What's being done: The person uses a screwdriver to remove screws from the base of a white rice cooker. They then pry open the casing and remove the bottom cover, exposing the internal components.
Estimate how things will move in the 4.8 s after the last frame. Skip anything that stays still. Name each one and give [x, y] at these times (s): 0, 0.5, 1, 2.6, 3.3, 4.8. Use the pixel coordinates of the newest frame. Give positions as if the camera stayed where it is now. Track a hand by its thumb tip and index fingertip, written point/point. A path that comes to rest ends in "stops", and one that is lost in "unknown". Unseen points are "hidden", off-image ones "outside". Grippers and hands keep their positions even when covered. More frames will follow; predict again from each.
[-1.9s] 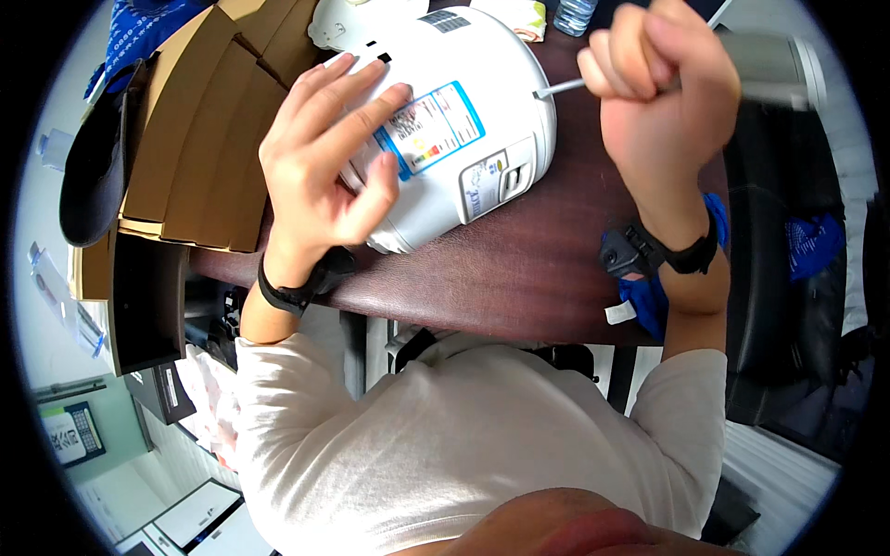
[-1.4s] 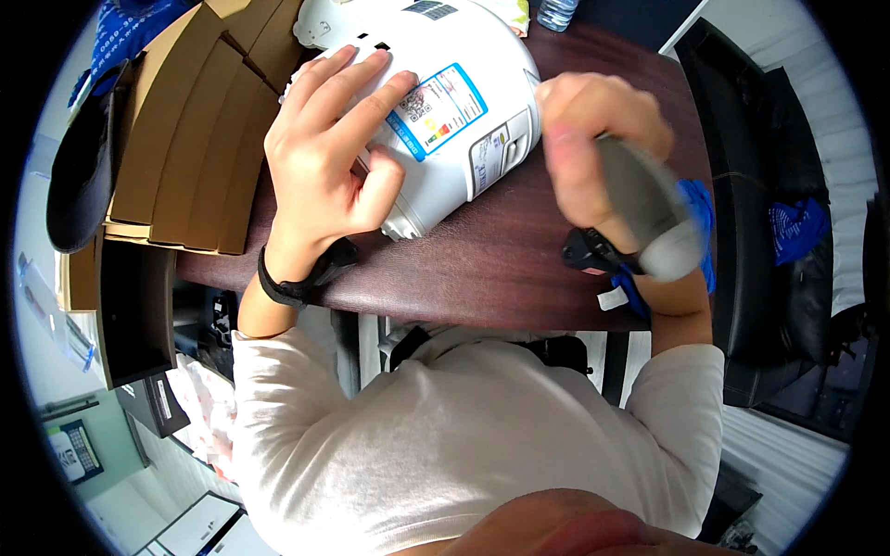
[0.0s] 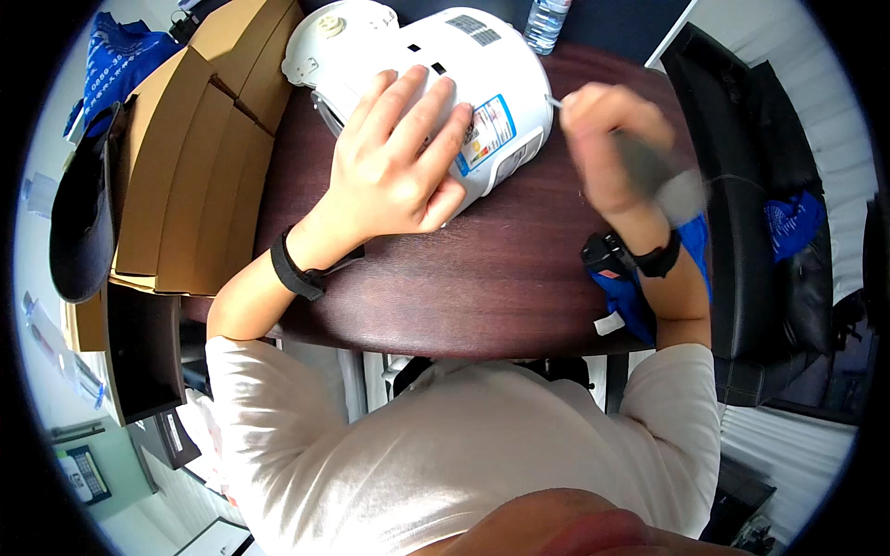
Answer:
white rice cooker: [438, 111] [459, 118] [486, 145] [479, 166] [488, 169] [487, 178]
screwdriver with grey and white handle: [629, 153] [671, 37] [673, 51] hidden hidden [622, 128]
left hand: [449, 168]/[465, 108] [438, 170]/[455, 120] [452, 152]/[456, 68] [417, 173]/[357, 90] [434, 185]/[354, 97] [443, 255]/[346, 114]
right hand: [572, 121]/[598, 139] outside/[658, 32] outside/[670, 42] outside outside [596, 90]/[587, 129]

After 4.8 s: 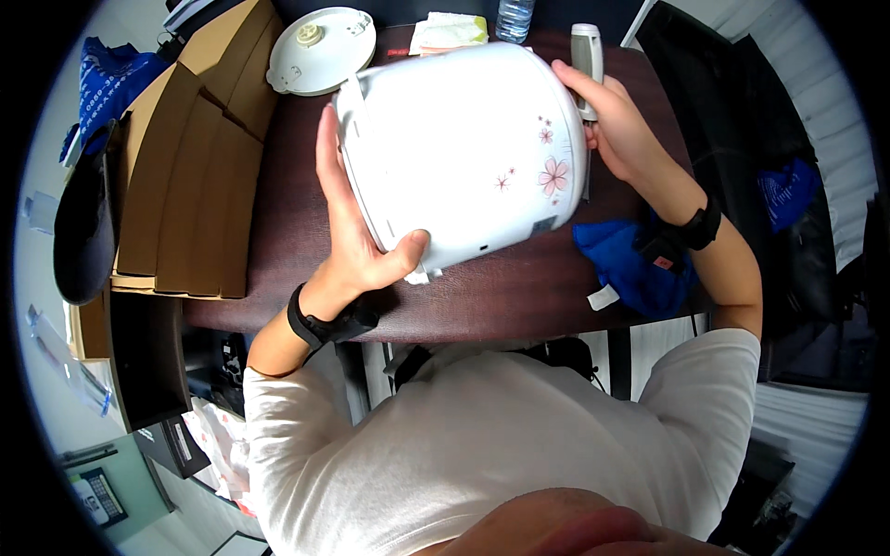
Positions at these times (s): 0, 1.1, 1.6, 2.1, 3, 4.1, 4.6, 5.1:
white rice cooker: [459, 156] [446, 93] [460, 101] [465, 108] [465, 102] [484, 107] [476, 110] [464, 101]
screwdriver with grey and white handle: [588, 97] [579, 89] [667, 90] [667, 144] [617, 196] [601, 199] [601, 205] [570, 193]
left hand: [423, 232]/[322, 108] [409, 83]/[398, 64] [447, 81]/[452, 19] [462, 102]/[468, 22] [478, 97]/[463, 20] [490, 93]/[476, 33] [482, 113]/[463, 15] [462, 123]/[491, 37]
right hand: [558, 65]/[556, 103] [549, 71]/[546, 74] [676, 41]/[664, 79] [693, 118]/[658, 138] [626, 207]/[610, 182] [576, 156]/[563, 175] [577, 159]/[564, 180] [543, 149]/[535, 163]

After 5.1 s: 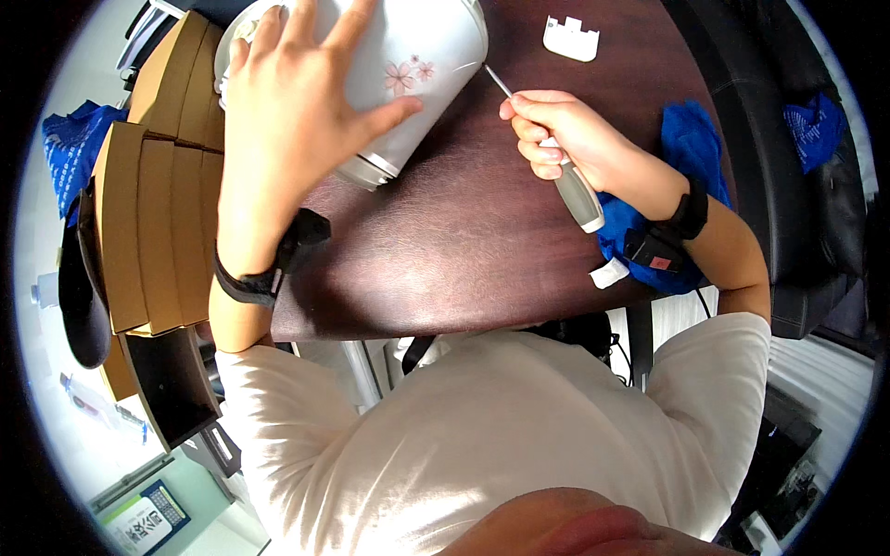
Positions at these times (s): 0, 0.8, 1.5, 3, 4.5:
white rice cooker: [378, 72] [352, 65] [341, 71] stops
screwdriver with grey and white handle: [553, 150] [530, 143] [508, 170] [462, 158] [495, 127]
left hand: [388, 96]/outside [339, 64]/outside [353, 72]/outside [371, 70]/outside [365, 79]/outside
right hand: [510, 100]/[503, 119] [484, 87]/[478, 113] [466, 111]/[460, 139] [441, 88]/[428, 112] [444, 60]/[437, 88]

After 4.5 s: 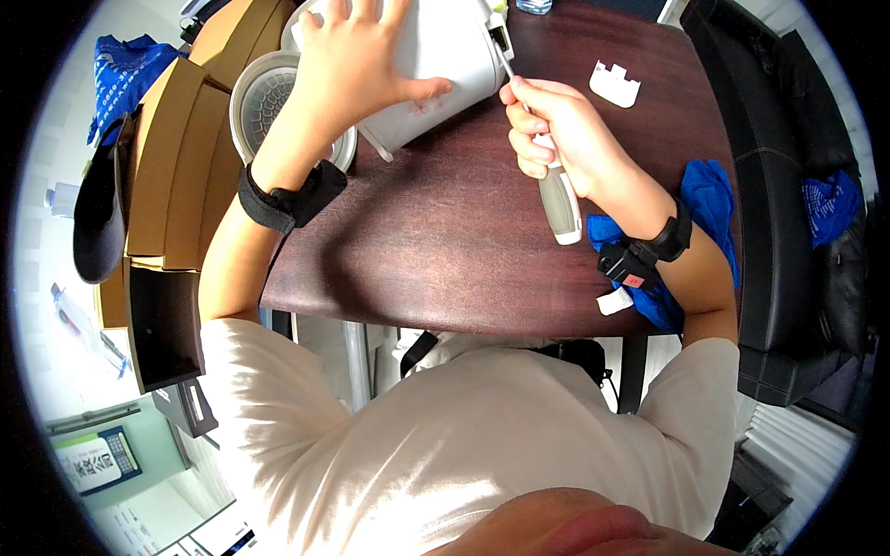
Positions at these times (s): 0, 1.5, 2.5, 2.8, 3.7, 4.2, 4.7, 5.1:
white rice cooker: [414, 63] [427, 78] [397, 56] [390, 55] [380, 43] [382, 41] [395, 55] [395, 62]
screwdriver with grey and white handle: [542, 146] [572, 181] [527, 159] [541, 149] [559, 125] [554, 131] [536, 155] [532, 164]
left hand: [436, 80]/outside [458, 102]/outside [420, 66]/outside [265, 52]/[213, 38] [308, 20]/[288, 19] outside [394, 10]/outside [408, 24]/outside
right hand: [511, 79]/[500, 102] [520, 117]/[516, 134] [499, 101]/[492, 120] [508, 87]/[500, 110] [540, 66]/[529, 86] [534, 74]/[526, 98] [507, 99]/[502, 128] [504, 106]/[495, 133]

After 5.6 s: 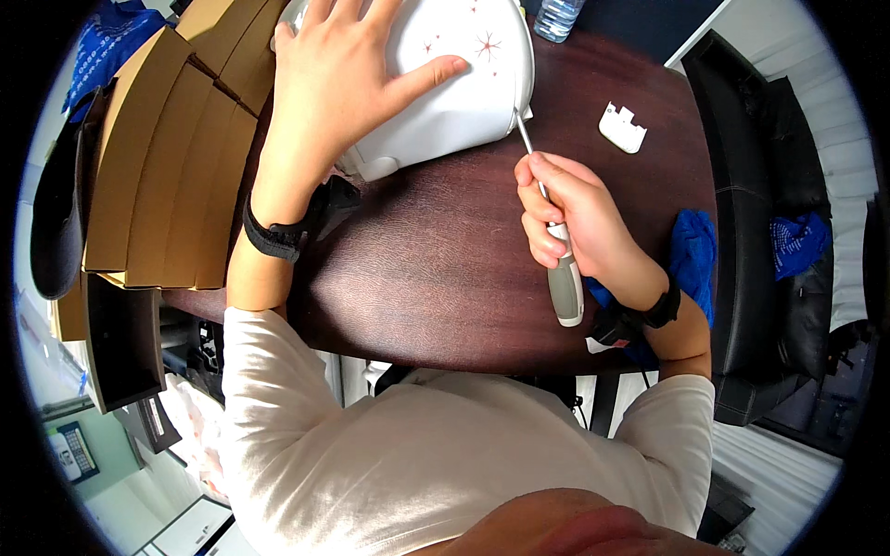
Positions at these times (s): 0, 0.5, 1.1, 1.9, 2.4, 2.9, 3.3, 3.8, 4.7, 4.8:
white rice cooker: [420, 76] [423, 86] [426, 88] [414, 62] [402, 44] [392, 42] [389, 45] [391, 52] [407, 69] [408, 68]
screwdriver with grey and white handle: [553, 225] [554, 212] [543, 200] [534, 206] [555, 170] [537, 96] [535, 71] [530, 73] [563, 68] [564, 67]
left hand: [453, 61]/outside [461, 69]/outside [465, 61]/outside outside [370, 19]/outside [365, 45]/[301, 17] [360, 54]/outside [348, 51]/outside outside outside
right hand: [534, 152]/[519, 185] [540, 142]/[529, 180] [532, 118]/[534, 172] [516, 135]/[518, 175] [541, 101]/[537, 132] [491, 64]/[497, 64] [487, 58]/[499, 57] [486, 65]/[505, 67] [521, 28]/[529, 51] [522, 27]/[529, 50]

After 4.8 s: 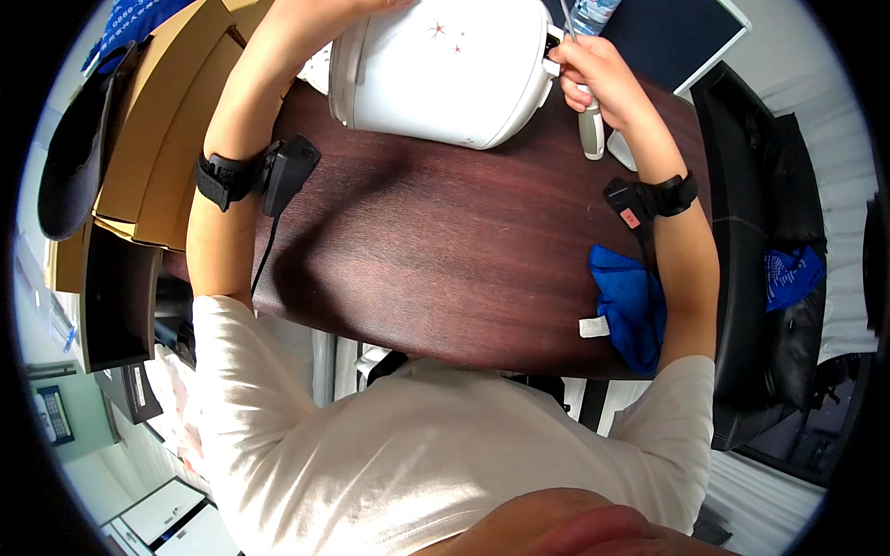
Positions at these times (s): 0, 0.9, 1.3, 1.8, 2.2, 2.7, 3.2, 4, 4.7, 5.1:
white rice cooker: [442, 67] [471, 58] [474, 55] [519, 69] [535, 79] [504, 74] [518, 79] [520, 93] [509, 79] [517, 71]
screwdriver with grey and white handle: [583, 83] [603, 125] [596, 148] [600, 133] [635, 128] [627, 158] [623, 193] [594, 239] [589, 209] [592, 196]
left hand: outside outside outside [528, 2]/outside outside outside [513, 37]/[525, 1] [536, 77]/[545, 2] [535, 47]/outside [536, 73]/[563, 6]
right hand: [550, 43]/[553, 65] [590, 73]/[573, 86] [585, 97]/[567, 112] [586, 78]/[575, 91] [618, 79]/[605, 83] [617, 91]/[596, 113] [606, 120]/[596, 160] [594, 158]/[592, 198] [580, 135]/[575, 164] [581, 119]/[577, 147]

